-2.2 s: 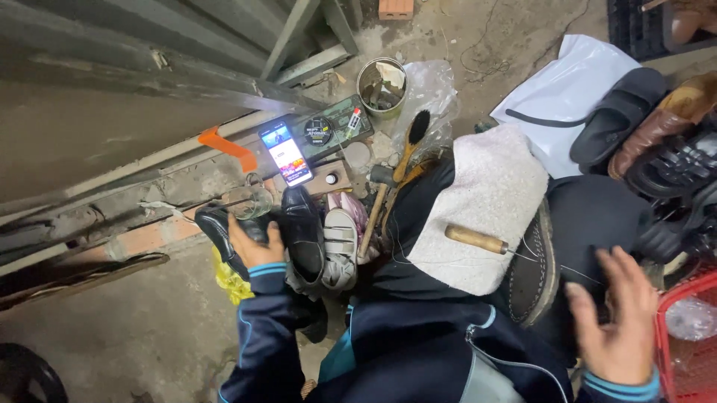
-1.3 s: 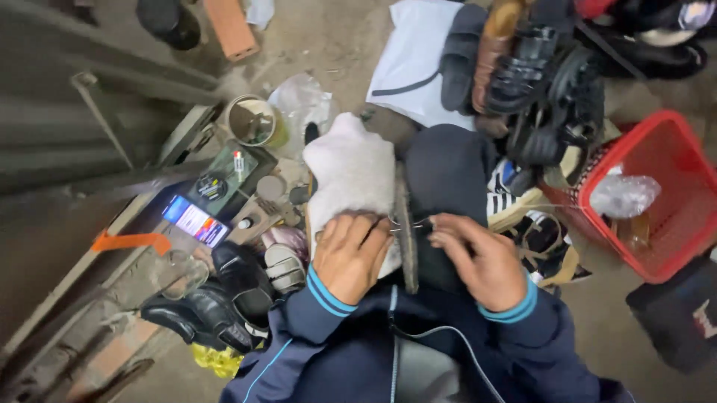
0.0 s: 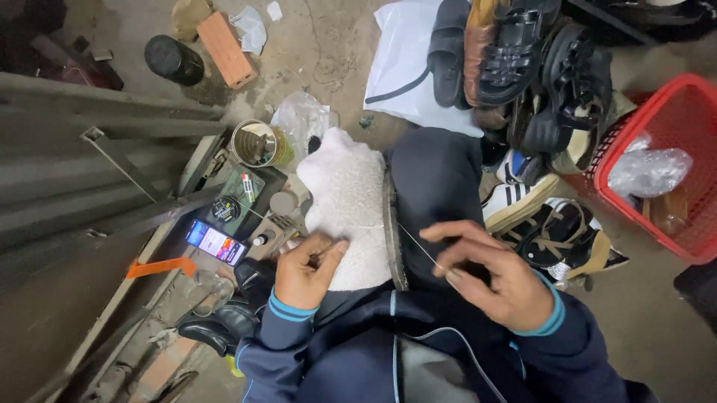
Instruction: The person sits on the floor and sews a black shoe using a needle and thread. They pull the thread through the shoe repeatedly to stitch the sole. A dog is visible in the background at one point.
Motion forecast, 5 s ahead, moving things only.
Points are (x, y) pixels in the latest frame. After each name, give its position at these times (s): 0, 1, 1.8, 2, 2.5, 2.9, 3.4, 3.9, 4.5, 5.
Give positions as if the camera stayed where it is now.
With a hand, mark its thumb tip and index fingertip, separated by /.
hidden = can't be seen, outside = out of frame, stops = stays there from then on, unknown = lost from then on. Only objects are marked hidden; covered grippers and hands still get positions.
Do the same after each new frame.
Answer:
wooden-handled awl: (313, 261) (359, 266) (368, 248) (382, 244) (383, 267) (387, 236) (167, 349) (241, 299) (361, 291) (371, 290)
dark shoe with white stitching: (393, 226) (404, 226) (415, 222) (415, 221) (418, 219) (418, 221) (420, 220) (418, 220) (401, 230) (401, 230)
white sewing thread: (419, 246) (389, 220) (399, 223) (399, 208) (405, 217) (410, 214) (288, 273) (343, 245) (448, 223) (435, 221)
left hand: (342, 247)/(324, 268) (370, 262)/(362, 268) (379, 230)/(389, 228) (396, 221)/(402, 208) (415, 250)/(425, 239) (406, 217)/(398, 221) (169, 325)/(191, 347) (253, 280)/(251, 262) (382, 269)/(393, 248) (391, 269)/(400, 247)
right hand: (451, 270)/(438, 276) (405, 265)/(414, 211) (433, 244)/(434, 215) (437, 241)/(437, 213) (438, 237)/(440, 212) (440, 237)/(439, 211) (441, 241)/(443, 215) (442, 238)/(442, 216) (511, 196)/(521, 212) (456, 222)/(456, 221)

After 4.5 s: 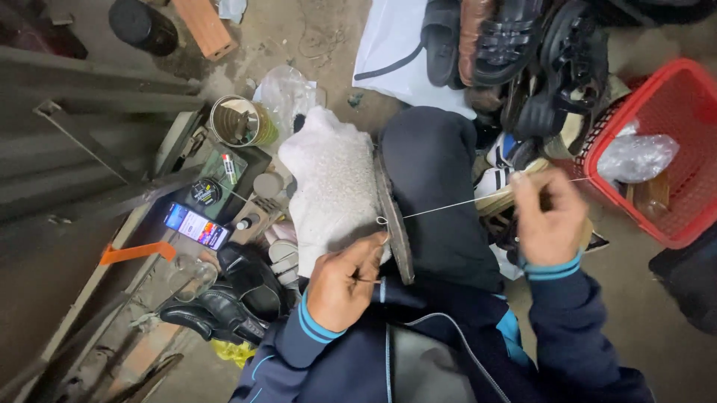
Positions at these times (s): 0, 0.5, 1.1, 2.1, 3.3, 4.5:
wooden-handled awl: (352, 278) (362, 277) (380, 268) (425, 226) (406, 224) (348, 215)
dark shoe with white stitching: (393, 217) (393, 217) (408, 211) (432, 188) (455, 187) (391, 215)
white sewing thread: (443, 208) (431, 207) (419, 190) (419, 190) (419, 190) (407, 214)
left hand: (375, 257)/(386, 235) (384, 257)/(393, 234) (402, 247)/(413, 225) (432, 231)/(450, 205) (421, 225)/(447, 199) (379, 212)/(378, 207)
right hand: (509, 181)/(518, 198) (453, 208)/(452, 207) (409, 254)/(448, 256) (469, 210)/(491, 224) (471, 216)/(486, 209) (423, 235)/(416, 232)

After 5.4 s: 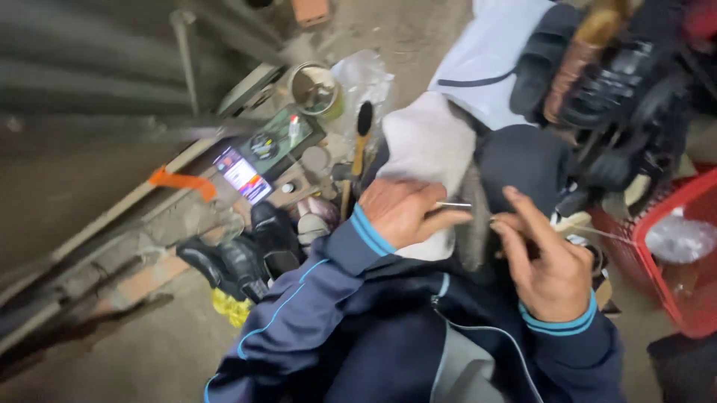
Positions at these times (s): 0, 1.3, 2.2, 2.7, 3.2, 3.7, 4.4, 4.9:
wooden-handled awl: (417, 205) (420, 223) (438, 220) (425, 216) (400, 211) (434, 215) (424, 211) (450, 216)
dark shoe with white stitching: (473, 218) (473, 218) (473, 218) (473, 218) (473, 218) (487, 206) (472, 212) (499, 212)
white sewing thread: (594, 232) (614, 251) (656, 264) (687, 250) (425, 193) (468, 193) (520, 207) (487, 208)
left hand: (466, 219)/(424, 203) (445, 223)/(439, 227) (463, 223)/(478, 212) (448, 220)/(425, 228) (420, 207)/(406, 212) (446, 216)/(450, 200) (443, 206)/(457, 187) (478, 206)/(485, 194)
right hand: (504, 223)/(513, 190) (653, 277)/(639, 303) (682, 319)/(702, 364) outside unknown

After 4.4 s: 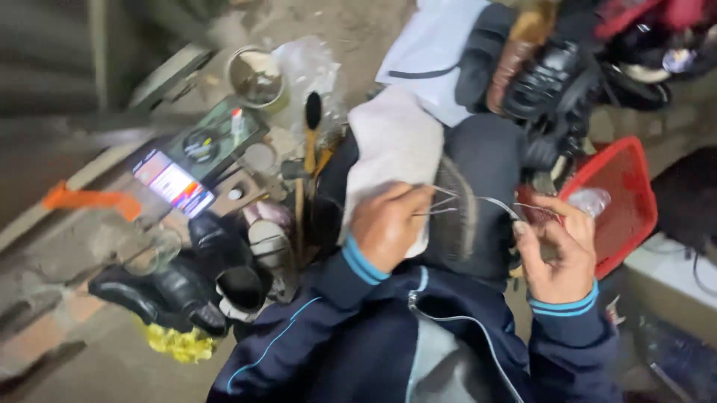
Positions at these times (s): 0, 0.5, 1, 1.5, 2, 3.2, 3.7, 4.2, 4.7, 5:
wooden-handled awl: (406, 215) (433, 218) (447, 212) (408, 275) hidden (455, 244) (358, 212) (416, 240) (448, 247) (453, 244)
dark shoe with white stitching: (454, 213) (476, 210) (469, 202) (475, 199) (481, 195) (478, 195) (448, 210) (448, 210) (464, 205) (462, 203)
white sewing thread: (495, 204) (453, 207) (455, 198) (474, 211) (411, 213) (476, 197) (474, 207) (461, 209) (587, 205) (587, 205)
left hand: (425, 209)/(436, 189) (458, 206)/(463, 194) (465, 209)/(463, 211) (444, 300)/(424, 289) (226, 333)/(209, 339) (481, 240)/(479, 236) (385, 199)/(387, 199) (442, 223)/(447, 210) (469, 229)/(483, 213) (472, 226)/(486, 211)
right hand: (526, 227)/(536, 246) (486, 236)/(499, 207) (487, 232)/(491, 223) (500, 229)/(502, 216) (513, 228)/(514, 217) (490, 230)/(505, 224) (600, 216)/(596, 219) (486, 211)/(484, 220) (477, 261)/(498, 217) (483, 245)/(502, 254)

